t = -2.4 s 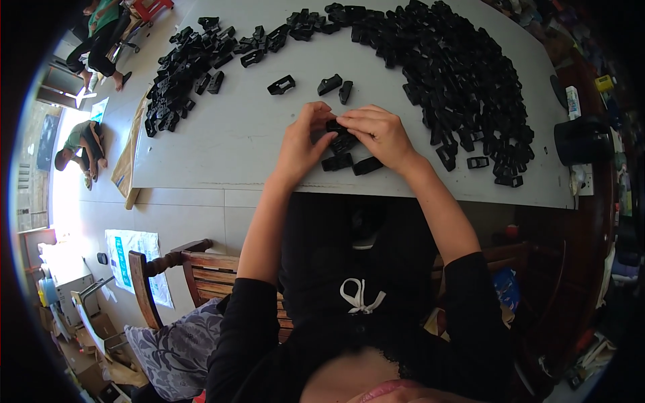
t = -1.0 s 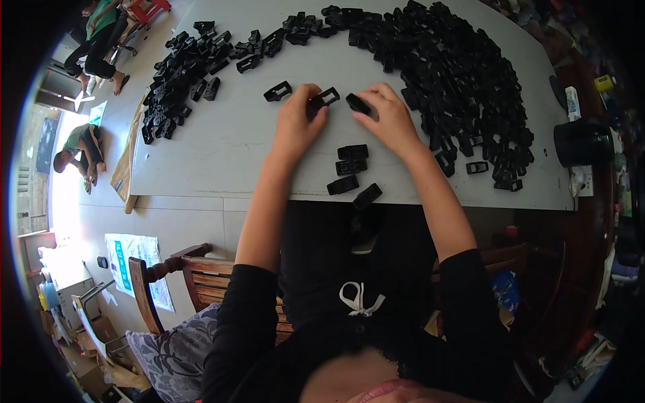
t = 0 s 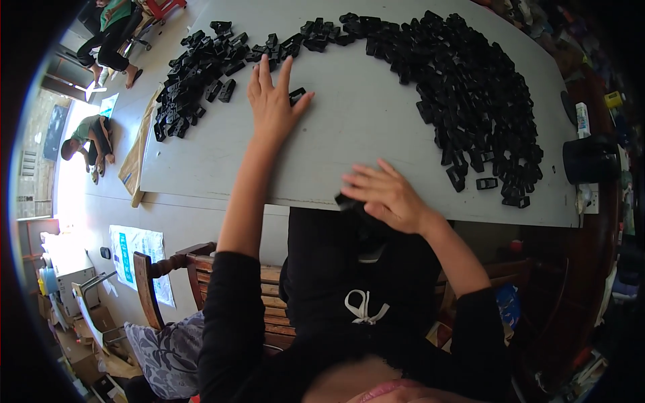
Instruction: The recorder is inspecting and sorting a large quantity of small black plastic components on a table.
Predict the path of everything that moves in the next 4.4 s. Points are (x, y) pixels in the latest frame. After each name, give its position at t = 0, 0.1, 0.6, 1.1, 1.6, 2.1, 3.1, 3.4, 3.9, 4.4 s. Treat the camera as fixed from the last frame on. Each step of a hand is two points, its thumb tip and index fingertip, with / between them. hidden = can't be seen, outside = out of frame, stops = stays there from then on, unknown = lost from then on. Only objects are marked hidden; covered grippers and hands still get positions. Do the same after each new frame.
black plastic frame: (295, 97) (297, 72) hidden hidden hidden hidden hidden hidden hidden hidden
black plastic buckle: (346, 200) (355, 203) (361, 202) (361, 202) (361, 202) hidden hidden hidden hidden hidden
bunch of black plastic parts: (277, 49) (277, 49) (329, 41) (374, 118) (376, 125) stops
black plastic frame: hidden hidden hidden hidden (384, 163) (372, 185) hidden hidden hidden hidden
black plastic insert: hidden hidden hidden hidden (413, 163) (382, 187) hidden hidden hidden hidden
black plastic frame: hidden hidden hidden (318, 116) (328, 139) (328, 139) (316, 148) (312, 189) (332, 195) (342, 197)
black plastic insert: hidden hidden hidden hidden hidden (378, 143) (388, 162) (368, 178) hidden hidden
left hand: (311, 94)/(290, 57) (313, 75)/(291, 38) (342, 61)/(341, 31) (381, 152)/(396, 110) (368, 173)/(375, 162) (375, 194)/(377, 170) (312, 159)/(318, 150) (319, 197)/(311, 191) (338, 203)/(337, 175) (343, 114)/(327, 112)
right hand: (363, 202)/(348, 180) (370, 212)/(354, 196) (362, 210)/(358, 194) (420, 141)/(412, 124) (413, 171)/(412, 154) (391, 191)/(387, 180) (387, 170)/(390, 155) (370, 186)/(369, 169) (353, 203)/(340, 190) (341, 172)/(345, 162)

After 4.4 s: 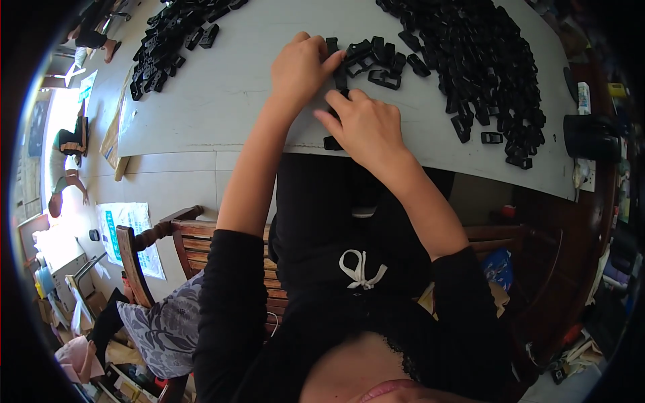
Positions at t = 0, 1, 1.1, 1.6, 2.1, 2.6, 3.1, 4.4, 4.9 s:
black plastic frame: hidden hidden hidden (376, 110) (377, 126) (378, 128) hidden (396, 154) (396, 154)
black plastic insert: (418, 64) (418, 64) (418, 64) (414, 84) (399, 116) hidden hidden hidden hidden
black plastic frame: (384, 79) (384, 79) (384, 79) (384, 79) (384, 79) (384, 79) (390, 83) (366, 122) (369, 125)
left hand: (334, 55)/(317, 53) (346, 90)/(343, 77) (356, 76)/(352, 67) (354, 123)/(354, 115) (364, 133)/(359, 122) (363, 138)/(367, 110) (377, 94)/(385, 78) (357, 131)/(361, 112) (324, 49)/(321, 45)
right hand: (332, 115)/(337, 104) (368, 119)/(364, 108) (394, 83)/(394, 79) (412, 94)/(415, 77) (408, 123)/(403, 105) (386, 133)/(376, 119) (392, 140)/(371, 123) (375, 128)/(373, 115) (346, 80)/(356, 80)

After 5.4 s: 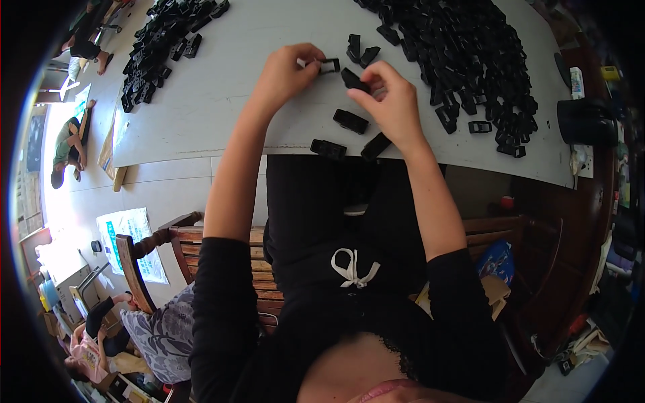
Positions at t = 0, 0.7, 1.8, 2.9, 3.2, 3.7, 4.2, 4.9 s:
black plastic frame: (326, 66) (340, 96) hidden hidden hidden hidden hidden hidden
black plastic frame: (354, 47) (354, 47) (344, 78) (345, 97) hidden hidden hidden hidden
bunch of black plastic frames: (165, 42) (165, 42) (165, 42) (165, 42) (165, 42) (177, 34) (247, 34) (309, 52)
left hand: (320, 66)/(321, 57) (339, 104)/(339, 86) (336, 79)/(339, 61) (349, 105)/(350, 88) (213, 52)/(206, 38) (148, 57)/(147, 45) (224, 40)/(226, 19) (295, 55)/(299, 43)
right hand: (349, 94)/(359, 82) (357, 100)/(345, 87) (370, 81)/(375, 69) (364, 117)/(356, 92) (369, 146)/(359, 126) (379, 176)/(377, 167) (411, 96)/(407, 83) (393, 65)/(387, 46)

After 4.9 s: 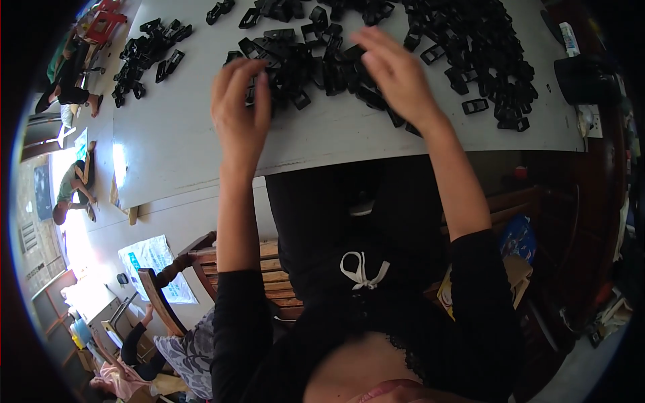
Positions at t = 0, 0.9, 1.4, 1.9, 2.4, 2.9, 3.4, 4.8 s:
bunch of black plastic frames: (277, 65) (259, 76) stops
bunch of black plastic inserts: (355, 73) (371, 69) stops
black plastic frame: hidden (326, 88) (340, 130) (336, 145) hidden hidden hidden hidden
black plastic frame: hidden hidden (291, 100) (291, 100) (289, 111) (296, 126) (309, 157) (344, 168)
black plastic insert: hidden hidden hidden hidden hidden (349, 116) (343, 135) hidden
left hand: (261, 74)/(261, 61) (321, 104)/(322, 87) (345, 143)/(337, 118) (346, 155)/(341, 133) (306, 116)/(298, 106) (308, 142)/(294, 137) (327, 145)/(326, 121) (326, 156)/(319, 137)
right hand: (365, 60)/(355, 40) (366, 133)/(361, 117) (376, 137)/(376, 114) (358, 155)/(349, 141) (328, 99)/(321, 88) (352, 118)/(345, 103) (346, 101)/(332, 102) (398, 133)/(398, 115)

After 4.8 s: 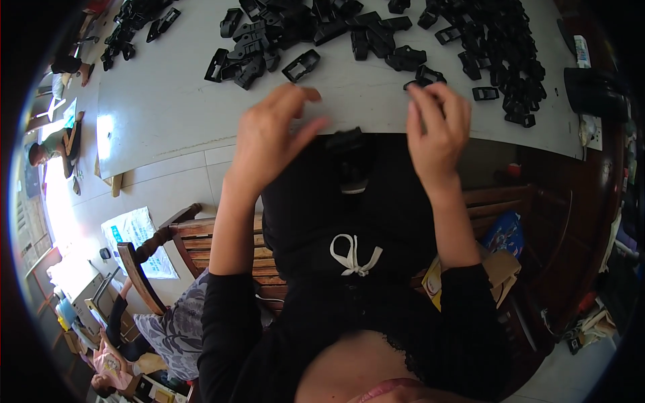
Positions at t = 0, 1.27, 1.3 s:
black plastic frame: (301, 65) (337, 105) (342, 104)
left hand: (325, 124)/(320, 104) (268, 76)/(257, 64) (264, 76)/(253, 63)
right hand: (405, 109)/(407, 90) (351, 110)/(350, 91) (351, 95)/(354, 78)

